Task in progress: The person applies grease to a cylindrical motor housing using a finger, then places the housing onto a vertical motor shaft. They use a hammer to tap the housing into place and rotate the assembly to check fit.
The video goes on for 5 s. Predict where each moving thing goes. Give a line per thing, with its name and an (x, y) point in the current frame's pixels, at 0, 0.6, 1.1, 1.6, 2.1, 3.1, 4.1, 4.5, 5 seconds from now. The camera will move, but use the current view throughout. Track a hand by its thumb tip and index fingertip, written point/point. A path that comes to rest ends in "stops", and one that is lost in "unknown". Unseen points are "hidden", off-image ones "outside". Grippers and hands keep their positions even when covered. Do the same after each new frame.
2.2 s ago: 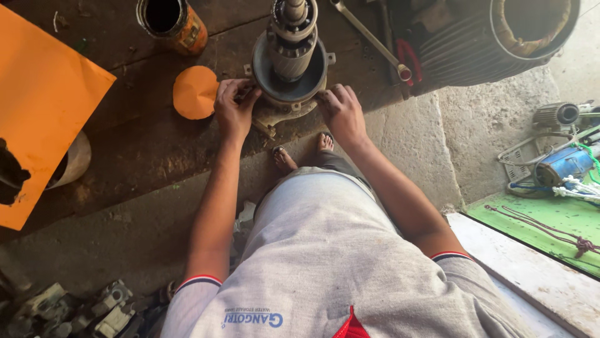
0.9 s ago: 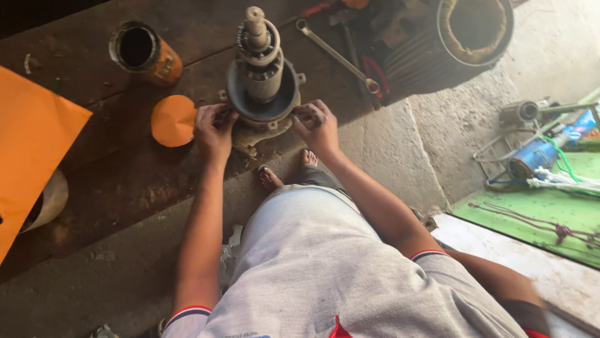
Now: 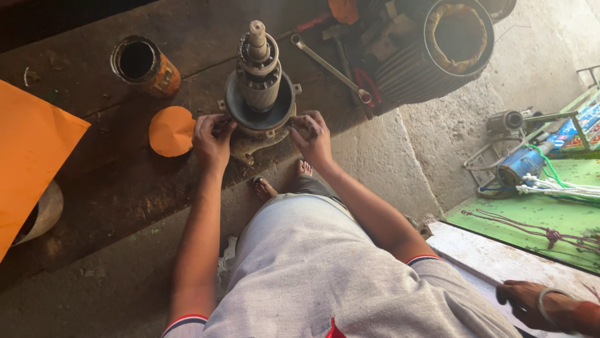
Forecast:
motor rotor shaft and cast housing assembly: (260, 98) (262, 95) (264, 97) (269, 100) (273, 101) (269, 91) (270, 93) (273, 96) (274, 96)
left hand: (235, 121)/(225, 118) (235, 122)/(226, 116) (237, 123)/(229, 117) (243, 124)/(234, 118) (243, 125)/(235, 119) (241, 119)/(232, 116) (245, 123)/(235, 119) stops
right hand: (288, 128)/(293, 119) (289, 129)/(296, 119) (290, 127)/(296, 123) (338, 93)/(348, 76) (328, 91)/(330, 81) (339, 73)/(334, 63) (330, 76)/(334, 66) (314, 85)/(307, 79) (310, 93)/(305, 79)

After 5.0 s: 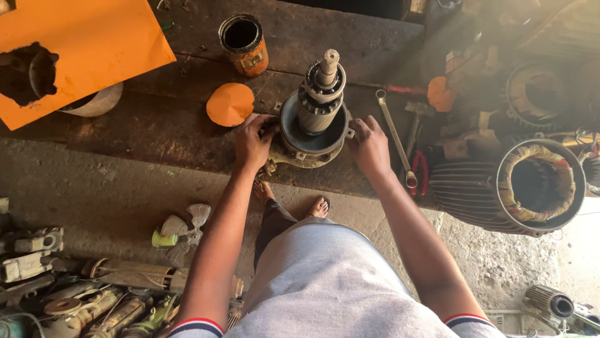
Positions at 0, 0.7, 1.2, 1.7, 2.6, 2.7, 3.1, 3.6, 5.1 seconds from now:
motor rotor shaft and cast housing assembly: (315, 120) (317, 121) (317, 119) (317, 120) (316, 120) (317, 119) (318, 119) (314, 120) (318, 108)
left hand: (278, 127)/(273, 119) (279, 128)/(275, 120) (279, 127)/(275, 120) (279, 128)/(276, 119) (280, 128)/(278, 120) (280, 127)/(277, 119) (280, 127)/(276, 120) (277, 129)/(273, 122) (300, 158)/(294, 157)
right hand: (348, 137)/(351, 123) (376, 127)/(375, 122) (352, 134)/(354, 120) (347, 138)/(352, 126) (347, 137)/(355, 127) (348, 137)/(354, 125) (362, 138)/(367, 125) (387, 151)/(388, 142) (347, 163)/(351, 154)

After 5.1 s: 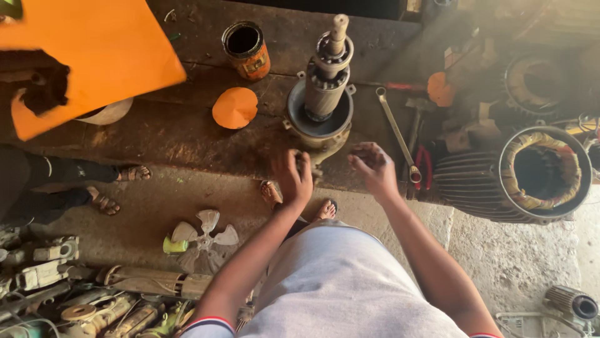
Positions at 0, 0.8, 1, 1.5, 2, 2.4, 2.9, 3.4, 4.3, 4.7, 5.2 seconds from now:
left hand: (304, 155)/(299, 154) (310, 166)/(304, 156) (310, 167)/(304, 156) (301, 168)/(300, 159) (279, 161)/(282, 156) (264, 163)/(267, 163) (273, 137)/(275, 133) (316, 81)/(326, 68) (295, 128)/(280, 108) (318, 193)/(313, 181) (260, 159)/(264, 162)
right hand: (352, 158)/(356, 150) (326, 149)/(330, 139) (327, 152)/(333, 143) (324, 152)/(335, 140) (322, 149)/(332, 142) (410, 152)/(411, 142) (388, 154)/(386, 133) (385, 173)/(387, 166) (361, 160)/(362, 154) (324, 182)/(324, 176) (418, 150)/(417, 143)

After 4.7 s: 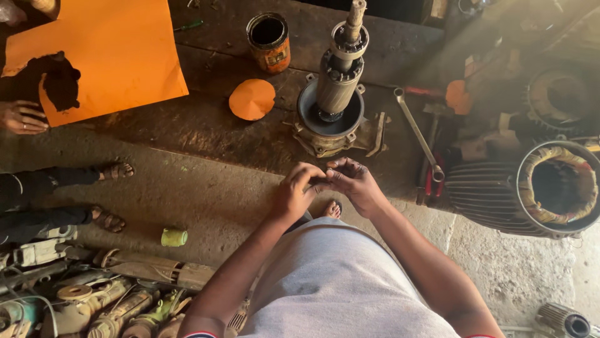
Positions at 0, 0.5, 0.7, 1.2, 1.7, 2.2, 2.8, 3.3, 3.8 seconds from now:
motor rotor shaft and cast housing assembly: (332, 101) (332, 101) (332, 101) (331, 96) (329, 98) (324, 98) (318, 97) stops
metal hammer: (433, 131) (433, 131) (433, 131) (429, 119) (453, 87) (376, 160) (331, 164) (319, 170) (319, 172)
left hand: (324, 185)/(321, 172) (269, 148)/(273, 150) (271, 136)/(271, 141) (293, 94)/(296, 84) (292, 93)/(296, 87) (304, 75)/(294, 78) stops
right hand: (331, 174)/(331, 168) (427, 151)/(426, 145) (435, 141)/(442, 139) (417, 139)/(432, 141) (441, 106)/(456, 99) (373, 168)/(373, 162) (326, 181)/(330, 183) (318, 192)/(323, 190) (317, 191)/(325, 189)

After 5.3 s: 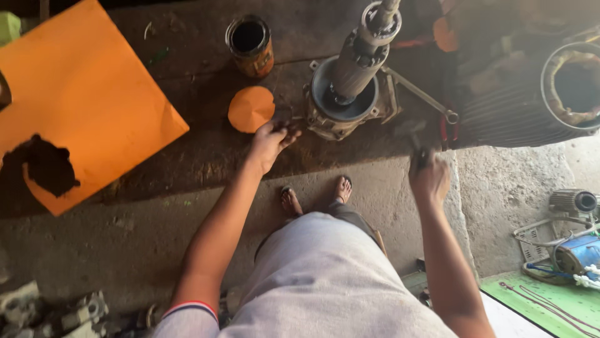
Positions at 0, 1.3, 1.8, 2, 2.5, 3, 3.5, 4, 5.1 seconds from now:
metal hammer: (416, 145) (413, 119) stops
left hand: (283, 128)/(285, 122) (317, 122)/(315, 112) (315, 120)/(315, 112) (315, 120)/(312, 111) (319, 121)/(312, 113) (317, 120)/(312, 113) (313, 108)/(306, 96) (348, 53)/(347, 37) (329, 82)/(325, 68)
right hand: (414, 154)/(421, 153) (351, 138)/(357, 130) (345, 134)/(354, 132) (345, 133)/(354, 133) (345, 133)/(356, 136) (346, 135)/(355, 133) (343, 134)/(358, 134) (343, 132)/(350, 132) (387, 113)/(386, 104)

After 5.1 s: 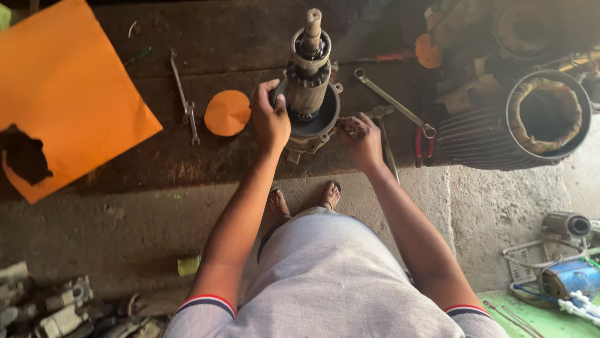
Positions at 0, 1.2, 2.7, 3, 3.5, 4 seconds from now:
metal hammer: (384, 137) (384, 137) (384, 137) (384, 137) (395, 142) (352, 162)
left hand: (281, 97)/(276, 83) (285, 95)/(279, 84) (287, 97)/(282, 87) (285, 99)/(280, 88) (266, 110)/(271, 100) (274, 119)/(276, 108)
right hand: (339, 130)/(339, 121) (338, 131)/(347, 122) (343, 131)/(346, 123) (348, 135)/(355, 121) (388, 150)/(395, 135) (349, 178)/(354, 158)

